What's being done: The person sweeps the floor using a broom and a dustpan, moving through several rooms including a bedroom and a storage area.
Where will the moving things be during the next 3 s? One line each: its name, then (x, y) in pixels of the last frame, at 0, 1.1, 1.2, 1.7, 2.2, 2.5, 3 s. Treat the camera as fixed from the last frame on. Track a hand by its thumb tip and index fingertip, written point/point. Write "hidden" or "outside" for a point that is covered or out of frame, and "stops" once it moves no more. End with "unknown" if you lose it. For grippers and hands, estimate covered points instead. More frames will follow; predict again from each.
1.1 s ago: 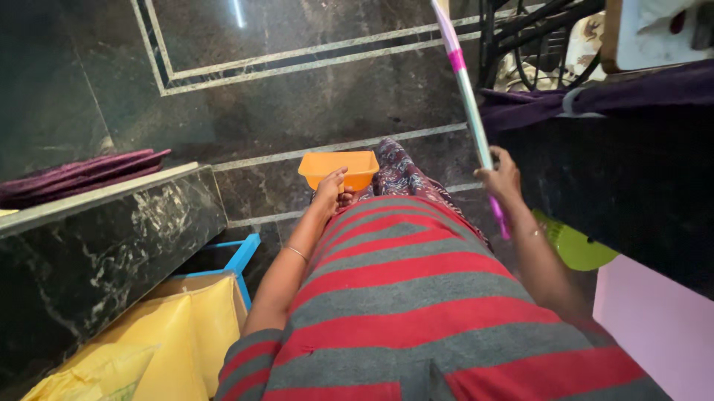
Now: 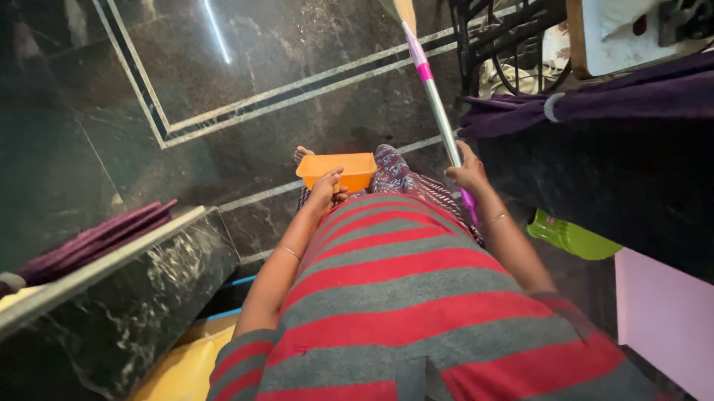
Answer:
orange plastic dustpan: (337, 170) (280, 139) (280, 136) (294, 133) (299, 140) (290, 140) (279, 140)
grass broom with pink and silver handle: (426, 75) (381, 32) (396, 7) outside (278, 94) (350, 61) outside
left hand: (336, 176)/(341, 167) (279, 145)/(286, 137) (279, 143)/(285, 136) (297, 142)/(305, 135) (298, 142)/(305, 137) (290, 143)/(297, 138) (281, 144)/(288, 137)
right hand: (447, 173)/(456, 143) (397, 115)/(397, 100) (403, 113)/(413, 86) (389, 110)/(398, 100) (350, 144)/(345, 128) (392, 107)/(393, 102) (381, 95)/(385, 92)

